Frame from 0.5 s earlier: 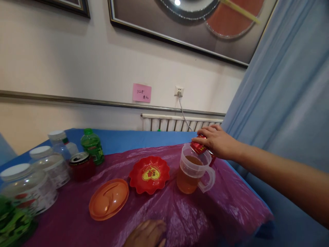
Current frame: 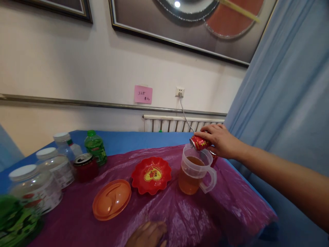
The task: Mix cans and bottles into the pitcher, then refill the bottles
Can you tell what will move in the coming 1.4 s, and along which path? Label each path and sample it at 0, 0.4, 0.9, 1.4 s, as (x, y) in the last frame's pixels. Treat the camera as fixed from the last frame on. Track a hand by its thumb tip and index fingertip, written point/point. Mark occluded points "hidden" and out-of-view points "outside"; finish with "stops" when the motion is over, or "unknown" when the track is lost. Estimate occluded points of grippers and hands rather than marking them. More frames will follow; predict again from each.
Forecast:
red drink can: (201, 141) (204, 135) (155, 187) (112, 201)
right hand: (207, 146)/(194, 138) (206, 142)/(200, 127) (143, 209)/(158, 175) outside/(138, 199)

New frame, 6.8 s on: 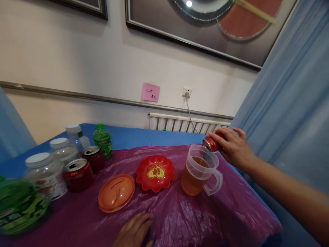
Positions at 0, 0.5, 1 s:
red drink can: (215, 141) (216, 143) (204, 149)
right hand: (219, 145)/(208, 138) (219, 147)/(211, 135) (200, 156)/(204, 143)

